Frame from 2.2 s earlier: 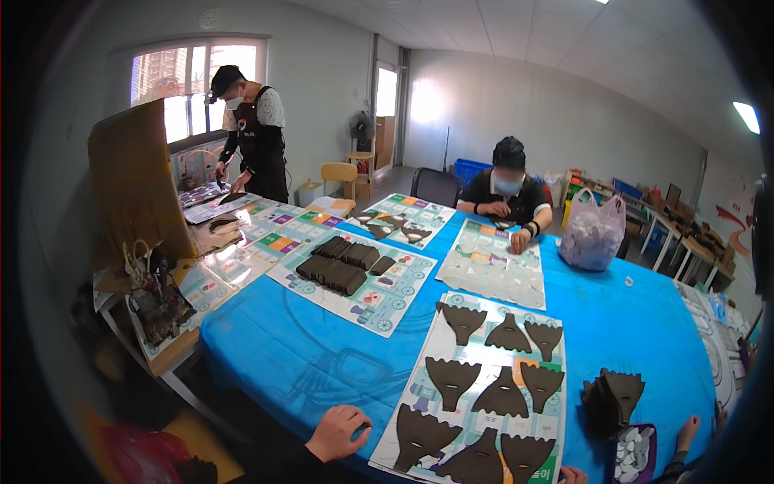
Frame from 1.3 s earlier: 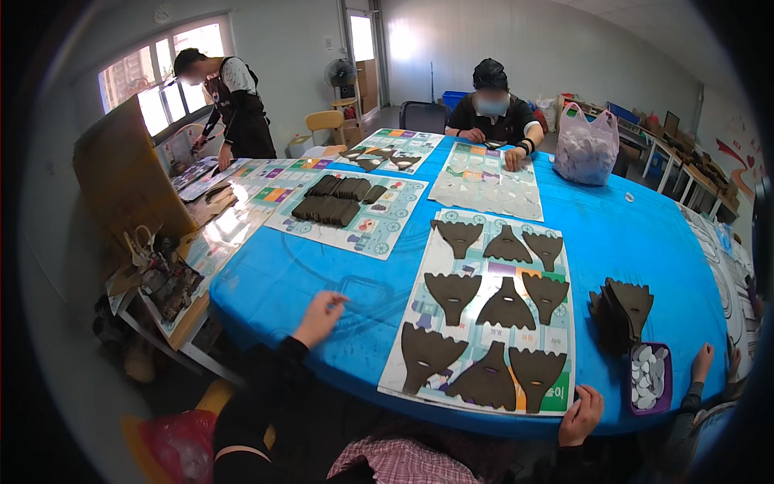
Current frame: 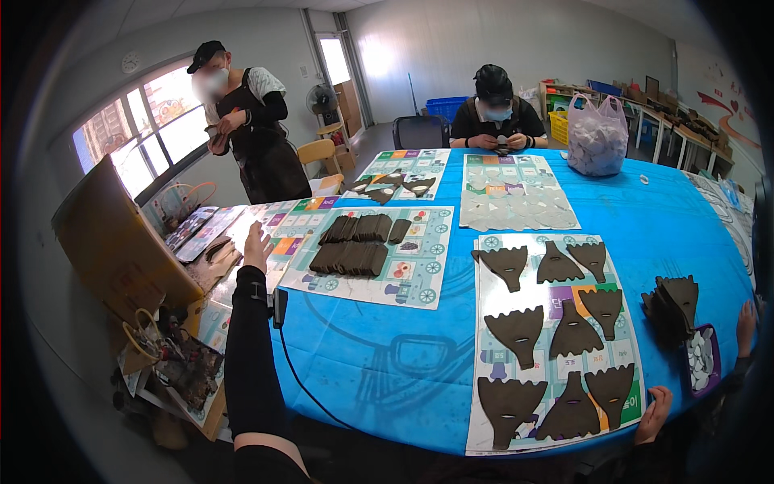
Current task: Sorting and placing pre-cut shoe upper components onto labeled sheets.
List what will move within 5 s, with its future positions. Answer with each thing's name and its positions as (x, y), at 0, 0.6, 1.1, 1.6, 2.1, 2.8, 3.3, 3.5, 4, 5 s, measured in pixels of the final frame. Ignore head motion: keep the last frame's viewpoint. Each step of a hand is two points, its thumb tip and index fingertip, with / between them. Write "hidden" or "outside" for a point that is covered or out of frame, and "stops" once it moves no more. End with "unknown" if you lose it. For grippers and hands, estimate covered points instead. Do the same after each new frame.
bundle of dark shoe pieces with gray oval patch: (216, 137) (216, 137) (281, 151) (383, 241) (638, 381) (736, 294) (743, 289) stops
left hand: (253, 220)/(257, 223) (266, 211)/(240, 208) (295, 163)/(278, 167) (373, 253)/(374, 254) (590, 406)/(596, 376) (396, 334)/(401, 315) (427, 331)/(428, 310) (409, 348)/(414, 332) (362, 361)/(365, 366) (370, 366)/(369, 370)
right hand: (652, 403)/(653, 394) (647, 403)/(649, 392) (652, 408)/(653, 398) (661, 392)/(673, 370) (646, 404)/(642, 379) (731, 303)/(743, 291) (731, 360)/(735, 346) (679, 390)/(681, 379) (653, 390)/(650, 389) (650, 389)/(648, 390)

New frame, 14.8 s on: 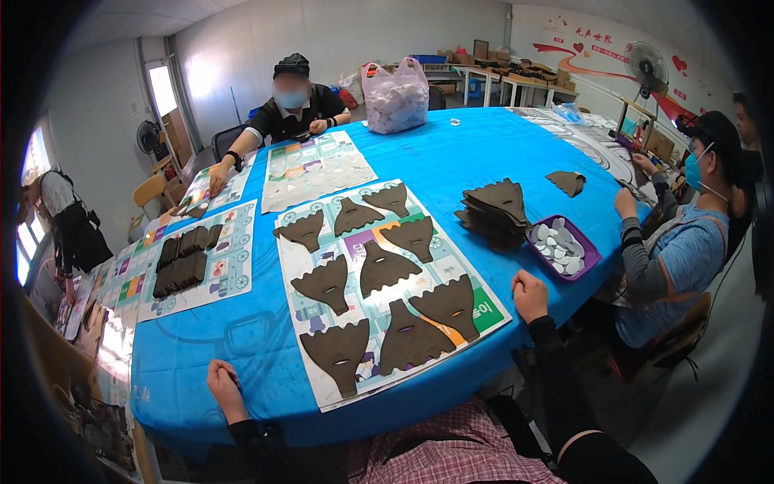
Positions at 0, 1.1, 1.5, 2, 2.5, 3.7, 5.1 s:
right hand: (521, 282)/(516, 286) (522, 283)/(519, 286) (519, 294)/(518, 297) (524, 299)/(522, 299) (522, 296)/(522, 296) (526, 295)/(526, 295) (522, 299)/(522, 302)

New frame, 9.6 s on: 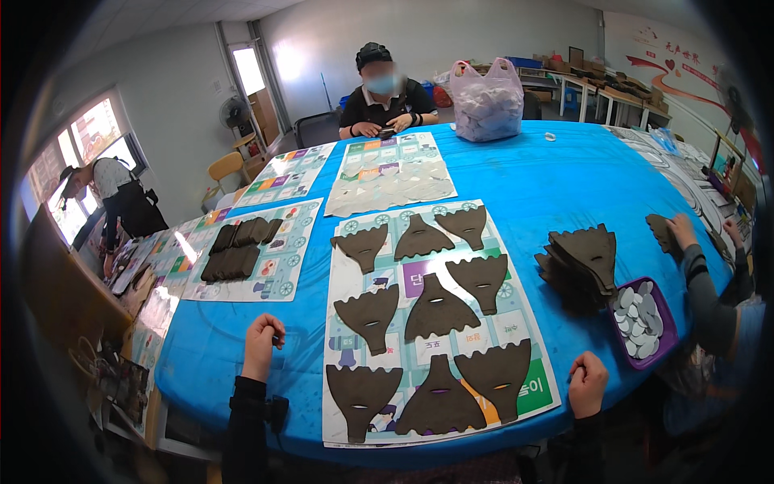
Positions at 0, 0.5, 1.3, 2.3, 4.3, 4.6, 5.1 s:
laminated train-print word sheet: (288, 174) (288, 174) (288, 174) (280, 178) (434, 327) stops
small stack of dark slotted shoe pieces: hidden hidden hidden (582, 255) (593, 249) (510, 198) (307, 300)
left hand: (273, 326)/(276, 328) (259, 340)/(264, 340) (255, 336)/(261, 335) (223, 182)/(229, 178) (349, 395)/(385, 406) (444, 342)/(471, 347) (294, 303)/(300, 293)
right hand: (582, 369)/(579, 372) (584, 369)/(581, 372) (582, 368)/(578, 371) (579, 376)/(577, 380) (618, 257)/(632, 252) (543, 199)/(542, 200) (378, 262)/(380, 269)

